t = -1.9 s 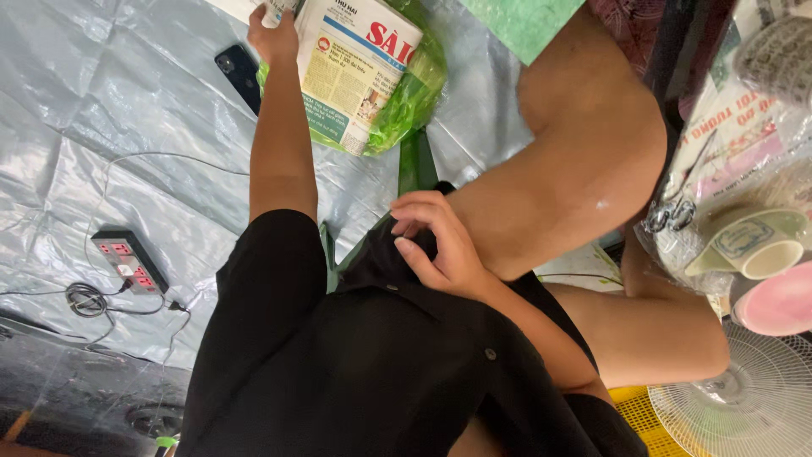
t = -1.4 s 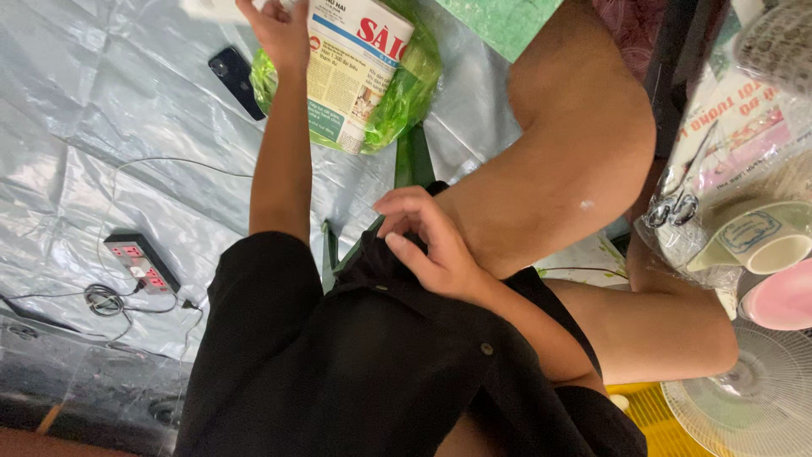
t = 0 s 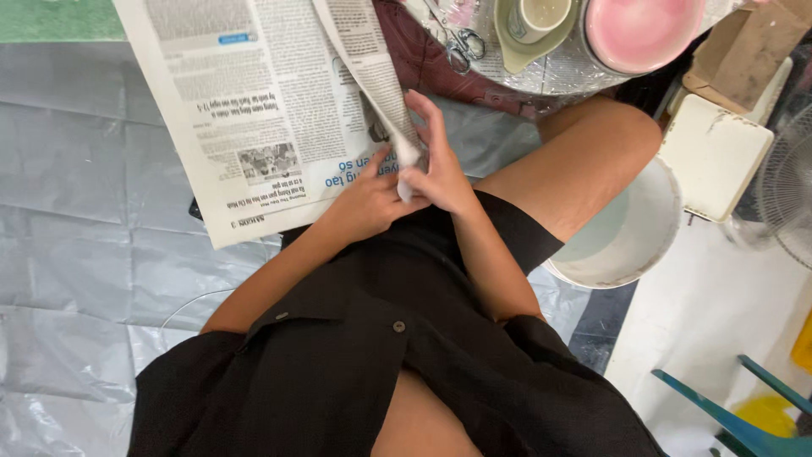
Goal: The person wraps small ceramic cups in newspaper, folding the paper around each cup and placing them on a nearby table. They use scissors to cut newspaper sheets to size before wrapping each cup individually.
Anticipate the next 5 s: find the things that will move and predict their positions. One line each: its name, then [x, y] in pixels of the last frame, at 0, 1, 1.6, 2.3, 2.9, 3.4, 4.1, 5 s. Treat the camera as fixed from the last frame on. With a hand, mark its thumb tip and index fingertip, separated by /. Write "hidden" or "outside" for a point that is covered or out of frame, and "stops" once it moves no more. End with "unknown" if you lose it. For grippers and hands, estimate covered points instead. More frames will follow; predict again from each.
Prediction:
newspaper sheet with blue headlines: [266, 108] [332, 77] [341, 55] [304, 50] [309, 43] [303, 75] [300, 128] [287, 135]
silver metal scissors: [457, 39] [457, 39] [457, 39] [456, 43] [416, 74] [348, 139] [383, 138] [389, 135]
left hand: [406, 202]/[423, 200] [404, 143]/[413, 123] [357, 93]/[369, 71] [363, 108]/[371, 90] [369, 104]/[361, 71] [360, 131]/[370, 119] [235, 139]/[258, 134] [332, 203]/[310, 168]
right hand: [397, 173]/[415, 92] [414, 168]/[411, 90] [459, 91]/[461, 70] [449, 68]/[467, 45] [410, 101]/[419, 98] [367, 172]/[360, 136] [370, 158]/[367, 153] [378, 154]/[374, 147]

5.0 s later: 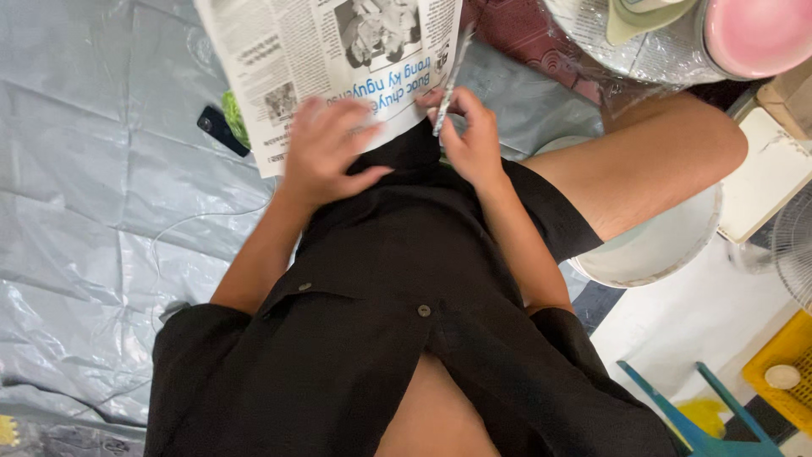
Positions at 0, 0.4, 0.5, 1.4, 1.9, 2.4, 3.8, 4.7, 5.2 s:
newspaper sheet with blue headlines: [340, 63] [354, 59] [349, 58] [370, 60] [378, 64] [373, 65] [360, 69] [363, 64] [369, 55]
silver metal scissors: [448, 91] [497, 79] [506, 75] [453, 172] [444, 157] [440, 149] [430, 118] [436, 118] [444, 108]
left hand: [371, 155]/[359, 111] [403, 89]/[426, 60] [416, 87]/[440, 57] [389, 111]/[395, 99] [398, 112]/[399, 103] [398, 112]/[401, 106] [402, 116]/[401, 115] [404, 118]/[397, 117] [403, 121]/[393, 123]
right hand: [434, 113]/[433, 103] [467, 97]/[464, 93] [479, 89]/[472, 84] [469, 197]/[453, 214] [444, 178]/[441, 196] [440, 169]/[439, 190] [437, 138]/[436, 166] [446, 140]/[433, 169] [454, 124]/[435, 156]

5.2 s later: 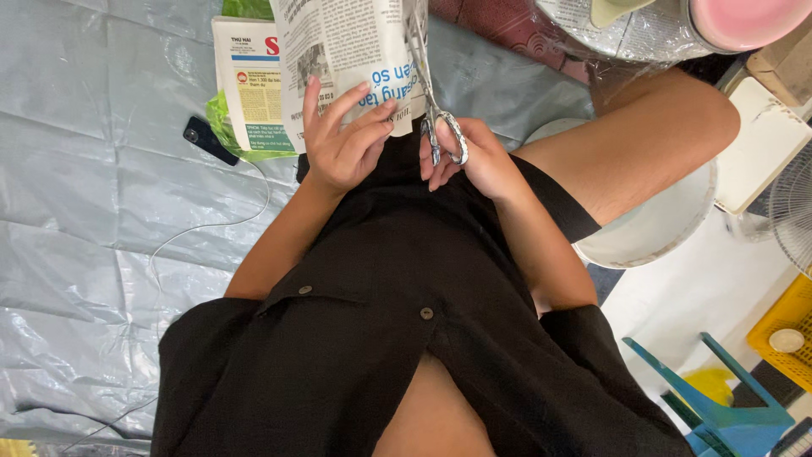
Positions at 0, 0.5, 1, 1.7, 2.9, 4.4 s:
newspaper sheet with blue headlines: [351, 57] [351, 44] [368, 36] [355, 47] [349, 69] [351, 73]
silver metal scissors: [433, 108] [420, 121] [405, 129] [388, 94] [403, 87] [406, 61]
left hand: [391, 121]/[381, 124] [356, 101]/[353, 104] [332, 84]/[335, 88] [355, 123]/[356, 128] [371, 152]/[375, 151] [380, 161]/[380, 156]
right hand: [444, 121]/[426, 155] [437, 140]/[417, 177] [413, 145]/[398, 176] [387, 116]/[374, 135] [401, 103]/[398, 132] [402, 74]/[407, 112]

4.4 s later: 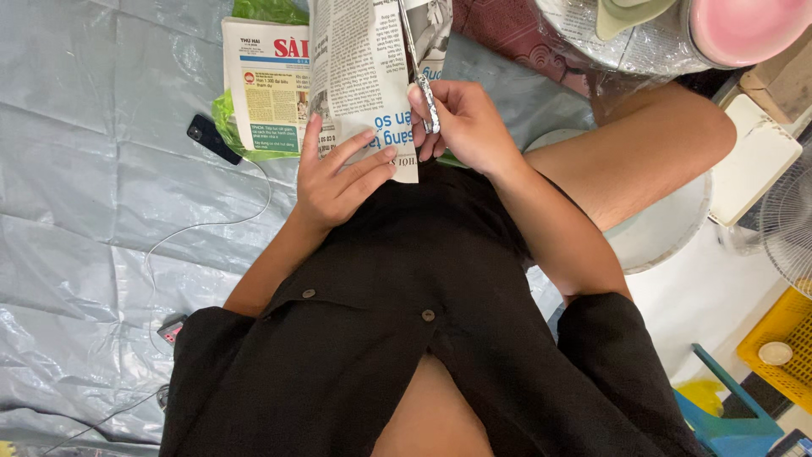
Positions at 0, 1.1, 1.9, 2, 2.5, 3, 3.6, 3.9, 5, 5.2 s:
newspaper sheet with blue headlines: [363, 83] [365, 81] [367, 81] [366, 81] [364, 79] [371, 77] [373, 76] [369, 74] [396, 22] [428, 31]
silver metal scissors: [419, 74] [424, 57] [433, 27] [427, 25] [425, 23] [436, 4] [441, 2] [447, 3] hidden hidden
left hand: [387, 171]/[387, 166] [390, 179]/[393, 174] [393, 185]/[398, 179] [392, 184]/[398, 179] [388, 183]/[396, 176] [393, 188]/[401, 182] [395, 187]/[400, 182] [392, 188]/[400, 182] [431, 141]/[433, 139] [447, 163]/[450, 164]
right hand: [414, 87]/[417, 124] [416, 67]/[423, 107] [428, 33]/[424, 81] [420, 31]/[421, 78] [414, 32]/[424, 73] [423, 9]/[428, 55] [426, 0]/[438, 45] [432, 4]/[444, 45] unknown

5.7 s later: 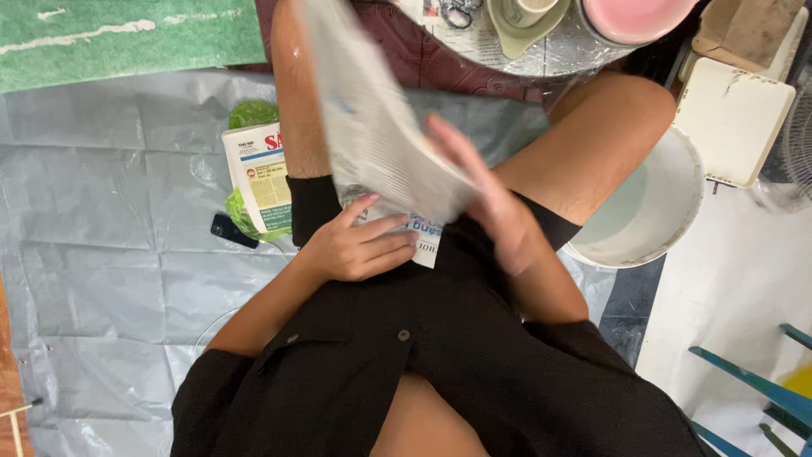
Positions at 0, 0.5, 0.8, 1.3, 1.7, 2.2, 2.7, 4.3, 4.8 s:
newspaper sheet with blue headlines: [381, 140] [327, 131] [390, 109] [320, 196] [333, 154] [354, 207] [345, 203] [320, 146] [336, 138]
left hand: [397, 255]/[407, 249] [396, 255]/[391, 226] [300, 173]/[285, 136] [286, 170]/[267, 141] [353, 223]/[351, 198] [354, 234]/[346, 223] [261, 172]/[248, 161] [258, 143]/[247, 132] [259, 146]/[248, 138]
right hand: [496, 249]/[446, 113] [416, 167]/[406, 154] [436, 138]/[426, 127] [465, 146]/[453, 106] [396, 272]/[373, 185] [432, 260]/[432, 200] [464, 225]/[446, 186] unknown

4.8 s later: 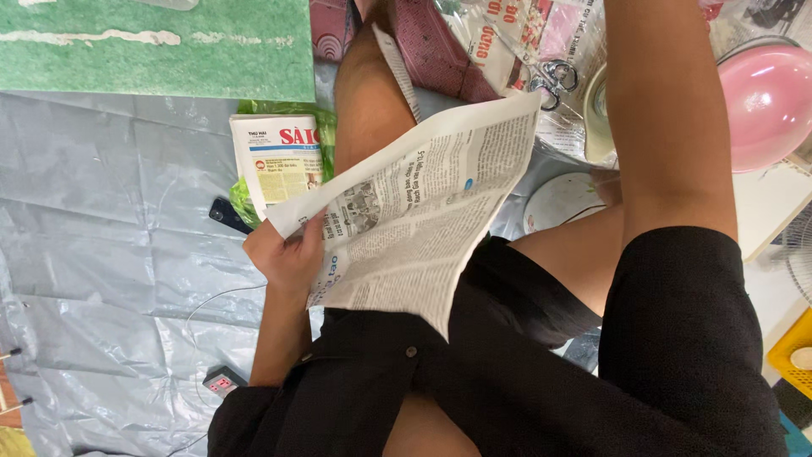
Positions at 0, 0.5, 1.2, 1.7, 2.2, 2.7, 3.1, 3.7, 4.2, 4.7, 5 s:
newspaper sheet with blue headlines: [406, 209] [406, 198] [377, 222] [400, 223] [401, 222] [397, 229] [404, 223] [395, 223] [403, 222] stops
small white ceramic cup: hidden hidden [378, 245] [381, 230] [387, 227] [386, 225] [381, 227] [385, 221] [382, 214] [386, 226] [383, 227]
left hand: [318, 204]/[309, 197] [324, 232]/[313, 229] [289, 229]/[288, 222] [319, 250]/[315, 244] [351, 254]/[373, 228] [370, 272]/[358, 235] [354, 220]/[338, 210] [335, 286]/[322, 285] [382, 291]/[384, 252] [376, 277]/[382, 250] [390, 267]/[377, 249]

